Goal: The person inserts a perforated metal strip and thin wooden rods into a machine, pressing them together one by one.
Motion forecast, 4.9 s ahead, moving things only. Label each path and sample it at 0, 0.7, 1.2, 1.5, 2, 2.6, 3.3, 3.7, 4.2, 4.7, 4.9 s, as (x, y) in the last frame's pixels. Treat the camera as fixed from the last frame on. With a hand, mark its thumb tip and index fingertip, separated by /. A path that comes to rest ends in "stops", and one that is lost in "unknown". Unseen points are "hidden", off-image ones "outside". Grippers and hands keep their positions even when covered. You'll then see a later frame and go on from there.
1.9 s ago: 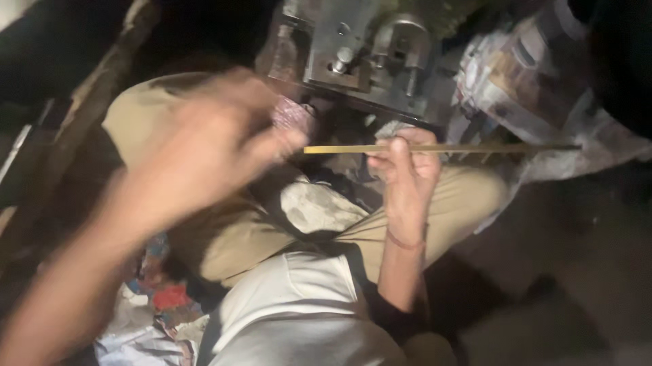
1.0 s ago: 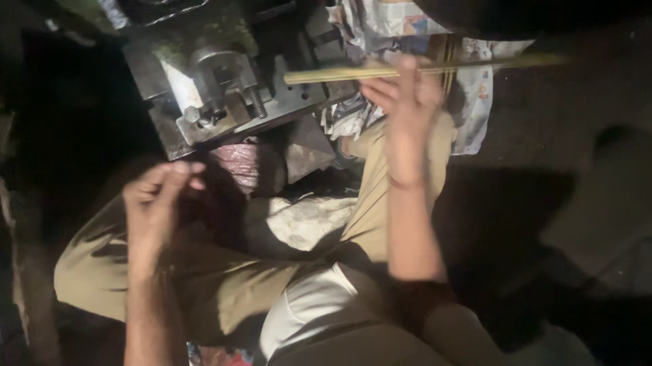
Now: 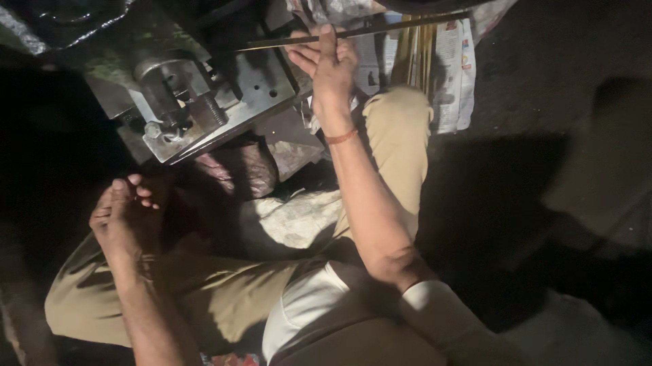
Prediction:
long thin brass strip: (357, 32) (279, 9) outside outside outside outside outside outside outside outside outside
left hand: (117, 181)/(133, 181) (120, 170)/(137, 171) (78, 105)/(106, 110) (89, 88)/(116, 86) (85, 83)/(102, 74) (82, 92)/(92, 78) (79, 96)/(88, 82) (80, 99)/(98, 92) (80, 98)/(106, 96) (91, 97)/(115, 95) (90, 99)/(115, 98)
right hand: (328, 26)/(317, 32) outside outside outside outside outside outside outside outside outside outside

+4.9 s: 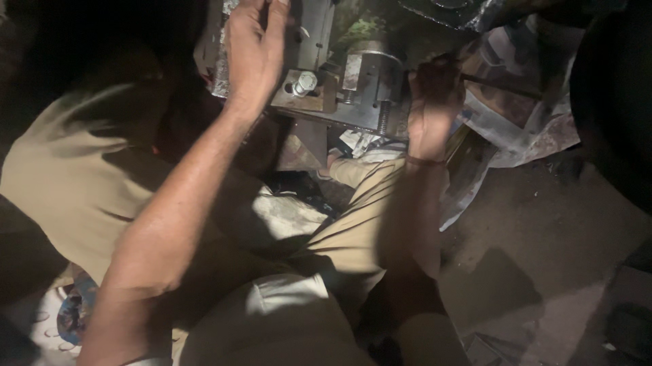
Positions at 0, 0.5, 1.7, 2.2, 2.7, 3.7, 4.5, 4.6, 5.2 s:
left hand: outside/(285, 12) outside/(283, 15) outside/(278, 15) outside/(279, 16) outside/(278, 14) (312, 20)/(303, 28) (311, 23)/(302, 37) (310, 23)/(304, 38) (309, 22)/(299, 30)
right hand: (455, 73)/(447, 62) (453, 74)/(450, 56) (426, 90)/(439, 55) (425, 76)/(422, 72) (423, 70)/(424, 59) (455, 66)/(440, 74) (458, 61)/(447, 50) stops

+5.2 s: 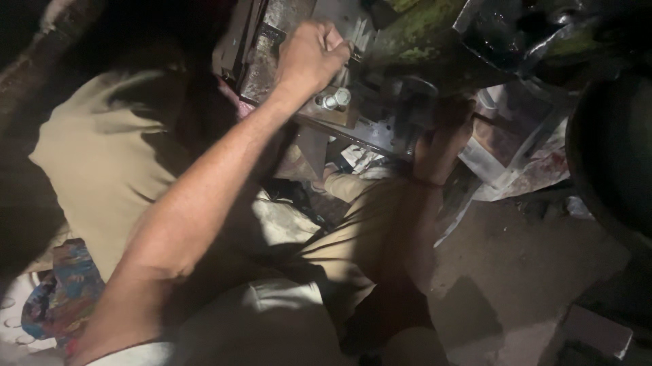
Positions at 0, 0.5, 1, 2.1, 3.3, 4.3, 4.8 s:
long thin brass strip: (478, 116) (475, 116) (479, 121) (477, 117) (478, 119) (351, 56) (351, 59)
left hand: (346, 48)/(335, 53) (344, 50)/(332, 58) (343, 47)/(331, 53) (347, 46)/(339, 64) (342, 41)/(337, 59) (338, 38)/(335, 58) (332, 36)/(333, 57)
right hand: (466, 106)/(458, 96) (460, 107)/(456, 96) (455, 114)/(457, 97) (460, 115)/(458, 98) (472, 109)/(456, 100) (473, 107)/(459, 101) (471, 111)/(452, 108)

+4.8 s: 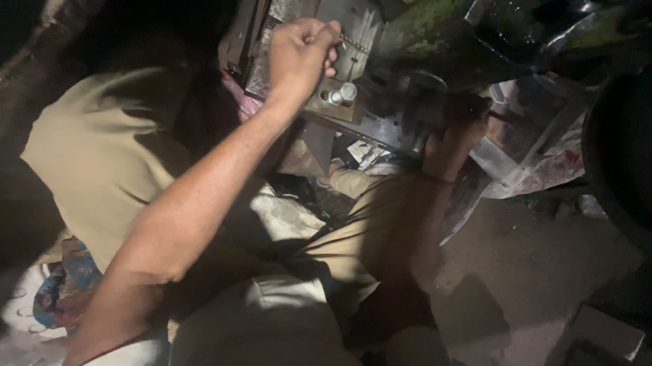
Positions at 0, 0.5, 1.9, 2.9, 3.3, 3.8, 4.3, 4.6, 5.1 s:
left hand: (337, 23)/(337, 46) (349, 28)/(347, 56) (348, 30)/(349, 56) (345, 27)/(349, 54) (347, 32)/(348, 58) (352, 36)/(351, 64) (344, 30)/(346, 59) (346, 31)/(346, 62) (355, 38)/(356, 61)
right hand: (486, 102)/(466, 99) (492, 100)/(469, 93) (488, 102)/(468, 94) (494, 102)/(472, 109) (450, 112)/(470, 97) (492, 106)/(473, 92) (492, 103)/(469, 99) (487, 109)/(470, 101) (471, 110)/(472, 100)

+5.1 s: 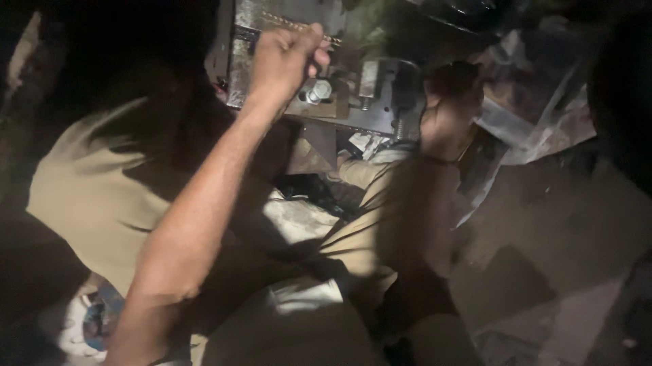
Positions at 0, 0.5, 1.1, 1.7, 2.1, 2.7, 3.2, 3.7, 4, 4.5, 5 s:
long thin brass strip: (334, 41) (336, 40) (333, 38) (320, 35) (317, 34) (316, 31) (320, 34) (315, 33) (313, 30) (307, 26) (313, 30)
left hand: (319, 26)/(327, 50) (324, 27)/(330, 54) (328, 26)/(331, 50) (322, 43)/(324, 64) (323, 40)/(327, 61) (325, 35)/(328, 55) (334, 38)/(333, 58) (341, 31)/(340, 58) (336, 30)/(335, 60) (336, 27)/(338, 51) (344, 31)/(343, 53)
right hand: (465, 74)/(464, 62) (478, 79)/(457, 66) (484, 76)/(460, 74) (480, 85)/(458, 81) (484, 84)/(459, 81) (483, 83)/(459, 80) (479, 82)/(456, 79) (475, 80)/(452, 77) (480, 81)/(455, 78) (471, 78)/(446, 76) (472, 76)/(447, 75)

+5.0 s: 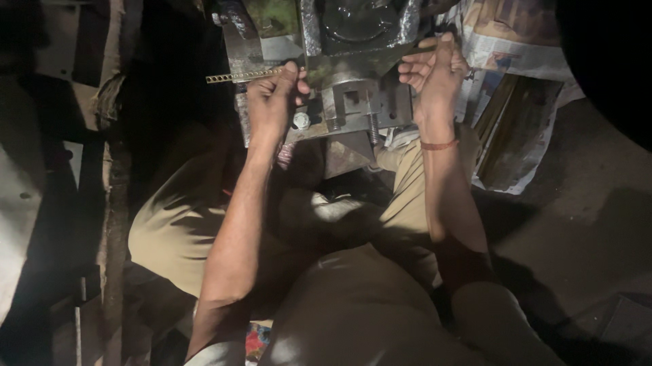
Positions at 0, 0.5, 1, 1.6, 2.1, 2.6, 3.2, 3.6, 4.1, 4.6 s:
right hand: (449, 36)/(426, 45) (453, 38)/(428, 45) (447, 35)/(424, 45) (441, 36)/(417, 44) (440, 37)/(417, 43) (432, 37)/(412, 48) (428, 36)/(408, 48) (423, 37)/(409, 48) (421, 34)/(409, 52) (417, 37)/(404, 55)

